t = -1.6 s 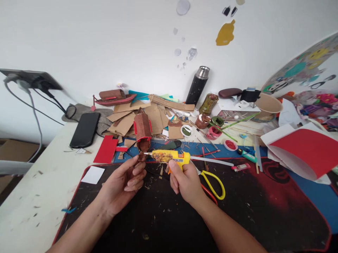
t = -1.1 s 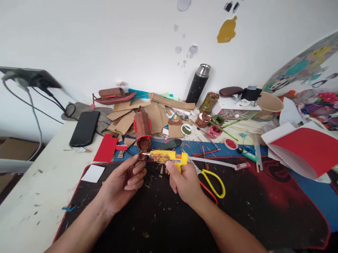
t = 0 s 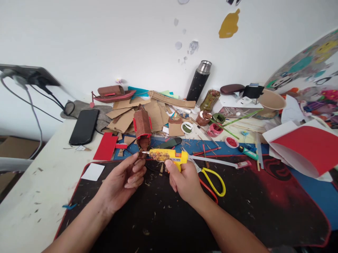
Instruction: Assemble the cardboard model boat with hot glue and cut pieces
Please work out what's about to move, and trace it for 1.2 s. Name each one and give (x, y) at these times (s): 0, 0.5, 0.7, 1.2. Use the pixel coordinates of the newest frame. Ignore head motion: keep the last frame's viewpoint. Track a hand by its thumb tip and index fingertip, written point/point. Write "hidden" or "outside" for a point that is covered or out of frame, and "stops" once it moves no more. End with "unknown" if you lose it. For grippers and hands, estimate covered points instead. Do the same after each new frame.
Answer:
small brown cardboard piece: (142, 154) (142, 154) (143, 153) (82, 136)
left hand: (143, 154)/(134, 167) (143, 153)/(133, 164) (144, 154)/(134, 164) (88, 135)/(84, 139)

